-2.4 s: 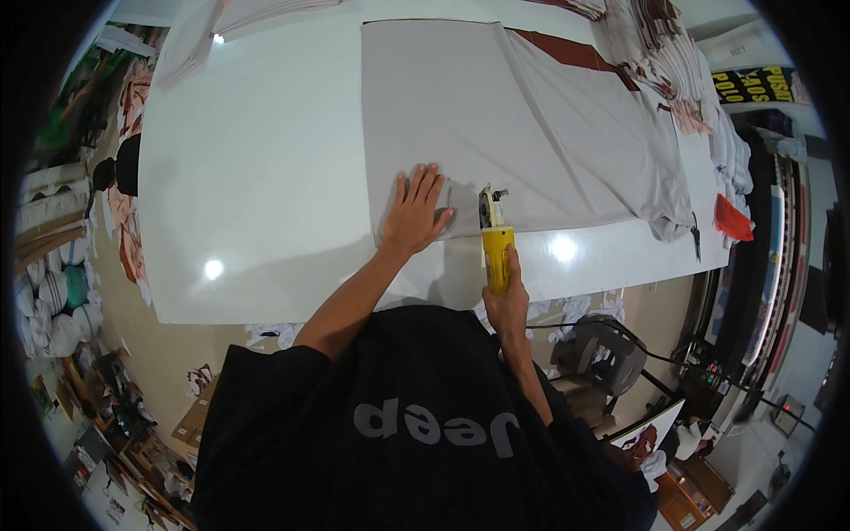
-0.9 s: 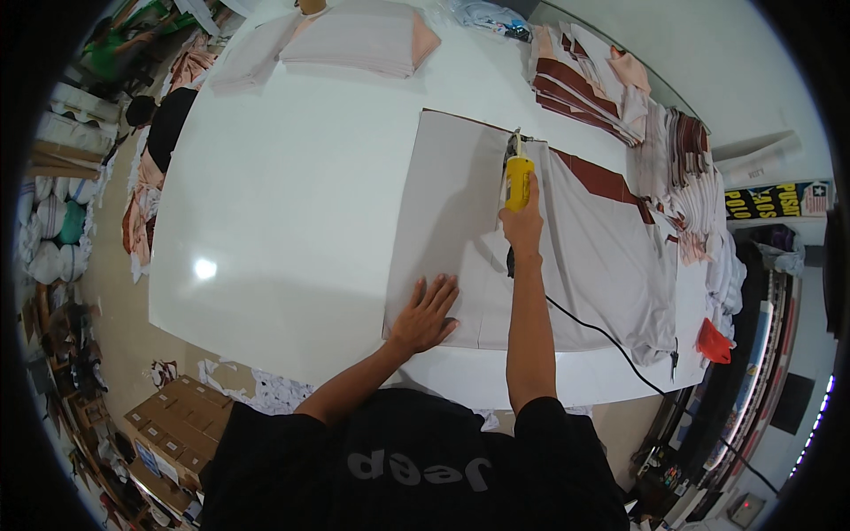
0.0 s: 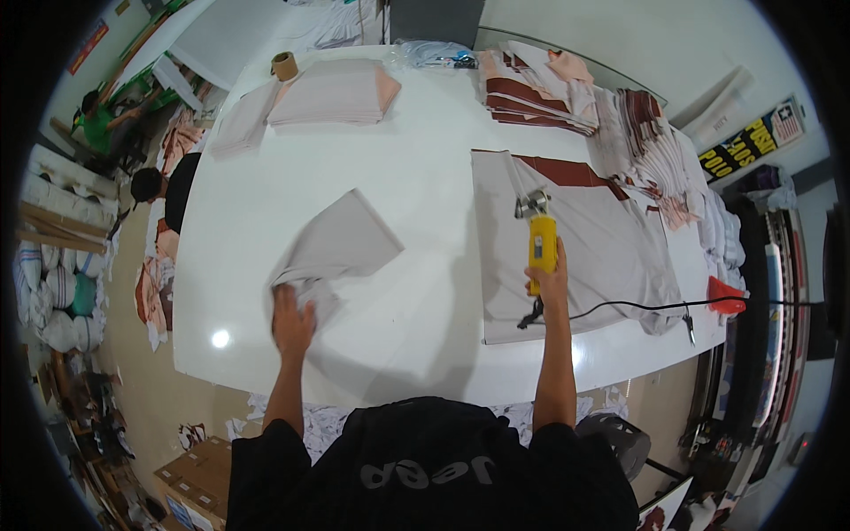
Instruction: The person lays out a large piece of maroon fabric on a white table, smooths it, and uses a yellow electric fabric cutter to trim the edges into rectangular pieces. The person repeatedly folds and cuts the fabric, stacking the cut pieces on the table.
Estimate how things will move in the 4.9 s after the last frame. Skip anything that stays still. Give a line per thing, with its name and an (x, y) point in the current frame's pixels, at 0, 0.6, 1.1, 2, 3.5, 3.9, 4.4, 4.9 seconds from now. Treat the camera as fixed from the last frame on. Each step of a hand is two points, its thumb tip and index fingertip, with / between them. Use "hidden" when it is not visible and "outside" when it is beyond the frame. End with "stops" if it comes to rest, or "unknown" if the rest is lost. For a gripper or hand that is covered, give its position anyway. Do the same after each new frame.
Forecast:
yellow electric fabric cutter: (542, 243) (637, 375) (653, 366) (665, 343) stops
large grey and maroon fabric sheet: (578, 246) (578, 246) (558, 260) (489, 294) (426, 263) (452, 270) (483, 275) (494, 287)
small grey fabric piece: (335, 252) (267, 324) stops
left hand: (308, 305)/(287, 287) (386, 304)/(367, 293) (371, 296)/(360, 292) (258, 371)/(237, 370) (228, 233)/(209, 225) (360, 356)/(340, 345) (351, 350)/(344, 356) (338, 362)/(314, 361)
right hand: (529, 273)/(556, 240) (615, 371)/(627, 372) (639, 363)/(647, 368) (626, 313)/(641, 305) (558, 329)/(572, 320) (608, 311)/(615, 313) (618, 289)/(617, 292) (614, 327)/(618, 328)

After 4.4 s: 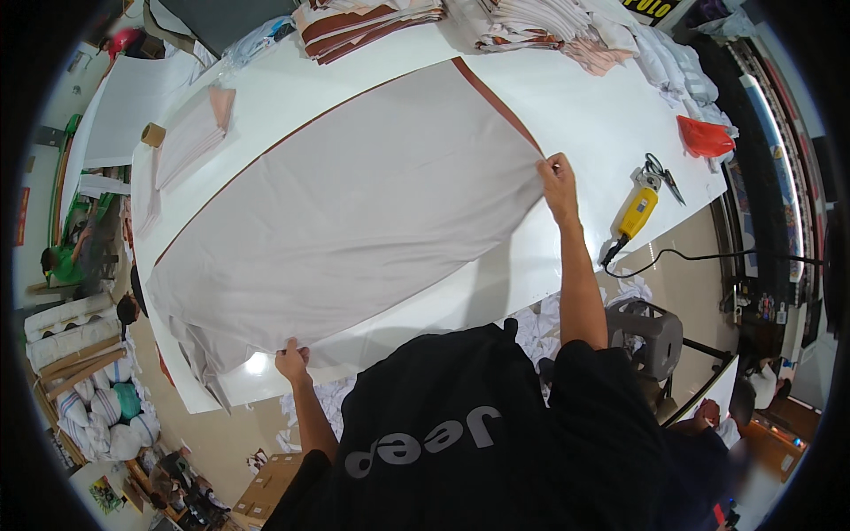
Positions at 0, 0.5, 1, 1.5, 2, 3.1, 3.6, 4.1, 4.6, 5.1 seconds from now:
large grey and maroon fabric sheet: (359, 219) (375, 229) (372, 222) (360, 224) (355, 211) (373, 228) (369, 231) (368, 235) (373, 219) (354, 234)
left hand: (294, 336)/(294, 344) (287, 352)/(270, 359) (256, 209)/(250, 197) (258, 197)/(252, 184) (239, 204)/(235, 203) (256, 188)/(253, 177) (256, 184)/(252, 174) (256, 184)/(249, 174) (295, 255)/(280, 242) (393, 301)/(385, 281)
right hand: (539, 165)/(543, 170) (564, 210)/(572, 210) (493, 92)/(494, 85) (488, 74)/(489, 71) (541, 79)/(543, 79) (505, 78)/(509, 78) (506, 76)/(509, 77) (504, 78)/(508, 78) (621, 163)/(630, 162) (647, 203)/(639, 214)

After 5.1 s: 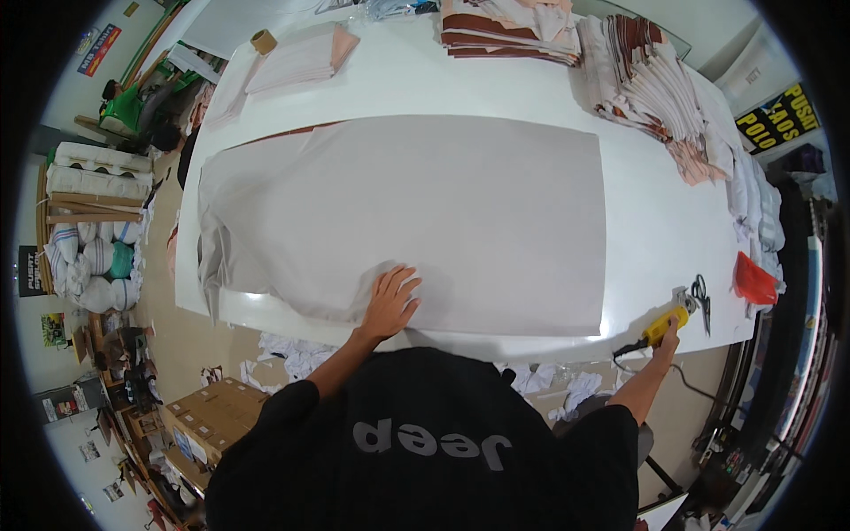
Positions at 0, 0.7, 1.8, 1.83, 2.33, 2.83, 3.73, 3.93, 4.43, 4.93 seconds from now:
yellow electric fabric cutter: (667, 324) (524, 396) (526, 362) (526, 360) (531, 316) (530, 273) (526, 162) (523, 140) (522, 253) (442, 387)
large grey and maroon fabric sheet: (405, 226) (423, 229) (413, 234) (412, 233) (409, 223) (400, 226) (384, 228) (379, 231) (367, 228) (367, 225)
left hand: (414, 302)/(415, 281) (437, 318)/(444, 303) (410, 309)/(413, 293) (410, 308)/(413, 293) (413, 304)/(415, 288) (414, 305)/(415, 289) (414, 309)/(415, 292) (414, 309)/(414, 292) (411, 311)/(413, 293) (410, 321)/(416, 300)
right hand: (672, 312)/(660, 318) (511, 415)/(543, 390) (517, 385)/(544, 351) (517, 382)/(545, 348) (523, 338)/(549, 303) (530, 297)/(552, 259) (528, 186)/(545, 149) (525, 162)/(543, 126) (523, 276)/(551, 235) (436, 408)/(460, 376)

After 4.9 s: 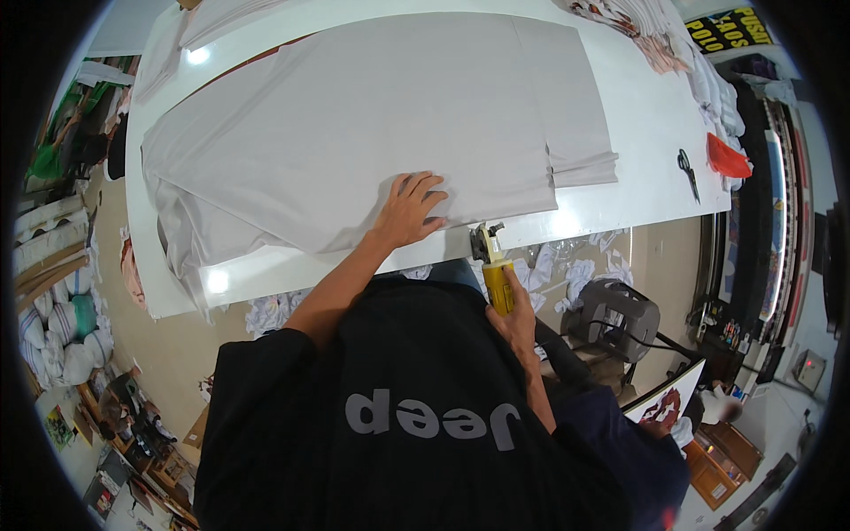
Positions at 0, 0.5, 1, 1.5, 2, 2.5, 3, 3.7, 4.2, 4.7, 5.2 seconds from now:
yellow electric fabric cutter: (498, 281) (488, 276) (481, 250) (469, 201) (449, 126) (435, 48) outside (390, 266) (361, 314) (347, 295) (328, 251)
large grey and maroon fabric sheet: (365, 133) (357, 133) (352, 137) (343, 139) (331, 137) (322, 138) (304, 145) (274, 155) (271, 158) (272, 159) (261, 162)
left hand: (442, 221)/(444, 196) (444, 220)/(444, 195) (445, 220)/(445, 196) (447, 221)/(446, 197) (450, 223)/(450, 193) (448, 229)/(448, 203) (445, 231)/(444, 205) (335, 209)/(333, 188) (345, 238)/(338, 204) stops
right hand: (491, 310)/(509, 268) (485, 301)/(504, 261) (485, 276)/(502, 236) (481, 236)/(496, 192) (472, 168)/(484, 122) (453, 89)/(465, 51) (434, 28)/outside (430, 289)/(449, 242) (392, 329)/(406, 292) (389, 309)/(401, 268) (384, 269)/(397, 224)

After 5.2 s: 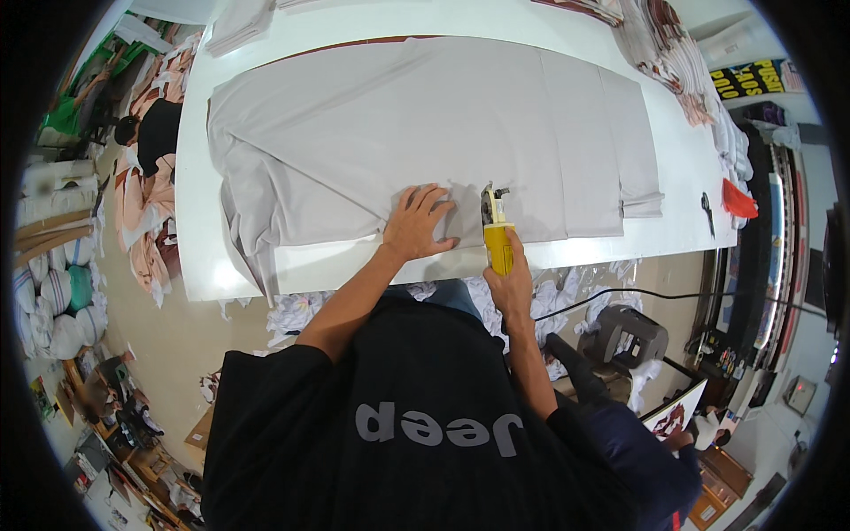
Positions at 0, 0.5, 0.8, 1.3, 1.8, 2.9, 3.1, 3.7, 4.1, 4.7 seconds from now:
yellow electric fabric cutter: (498, 243) (494, 182) (488, 136) (475, 73) (468, 36) (682, 212) stops
large grey and maroon fabric sheet: (379, 146) (367, 140) (357, 140) (341, 141) (334, 144) (371, 131) (371, 131) (371, 131) (368, 126) (340, 153)
small grey fabric piece: hidden hidden hidden hidden hidden (220, 211) (270, 141) (517, 151) (514, 141) hidden
bunch of grey fabric strips: (600, 146) (600, 146) (600, 146) (600, 146) (600, 146) (600, 146) (600, 146) (569, 140) (552, 122) (681, 124)
left hand: (454, 240)/(451, 204) (457, 242)/(452, 205) (457, 243)/(453, 207) (458, 247)/(453, 211) (457, 248)/(454, 213) (198, 228)/(190, 233) (220, 132)/(210, 134) (524, 218)/(521, 199) (488, 218)/(481, 205) (424, 234)/(401, 251)
right hand: (493, 272)/(509, 232) (491, 210)/(508, 168) (488, 167)/(504, 126) (477, 102)/(493, 67) (472, 61)/(489, 31) (676, 215)/(688, 216) (674, 220)/(686, 219) (552, 195)/(573, 172) (555, 154)/(551, 134) (566, 156)/(561, 159)

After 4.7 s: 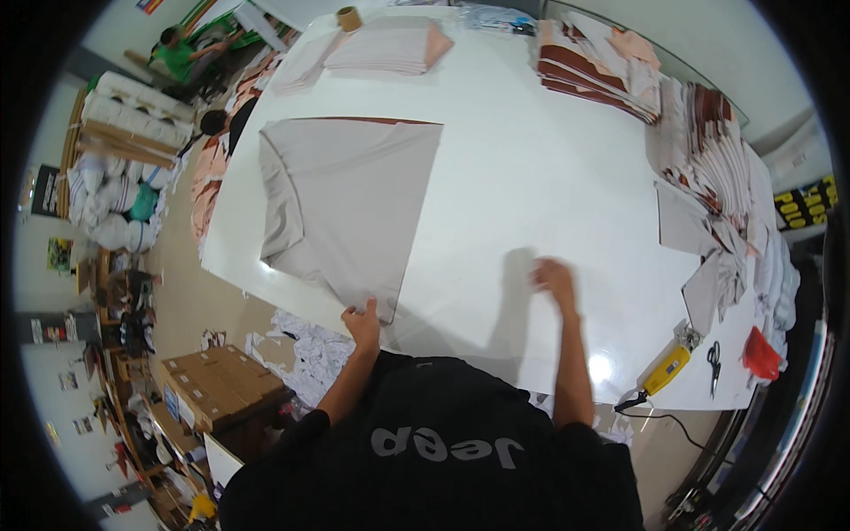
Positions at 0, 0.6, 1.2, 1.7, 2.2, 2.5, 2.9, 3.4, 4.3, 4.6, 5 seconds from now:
large grey and maroon fabric sheet: (348, 206) (364, 197) (364, 203) (377, 231) (376, 259) (452, 193) (480, 151) (501, 187) (484, 224) stops
left hand: (377, 296)/(359, 302) (392, 301)/(392, 310) (269, 255)/(273, 254) (273, 287)/(259, 296) (233, 230)/(232, 214) (301, 108)/(307, 100) (299, 169)/(303, 157) (361, 230)/(365, 221) (454, 209)/(457, 193) (451, 175)/(454, 161) (426, 154)/(425, 141)
right hand: (549, 270)/(547, 272) (403, 307)/(412, 326) (475, 299)/(470, 309) (482, 317)/(502, 320) (566, 292)/(588, 256) (659, 166)/(653, 163) (683, 285)/(690, 276) (597, 306)/(598, 302) (467, 234)/(470, 213) (522, 184)/(530, 167) (569, 191)/(583, 180)

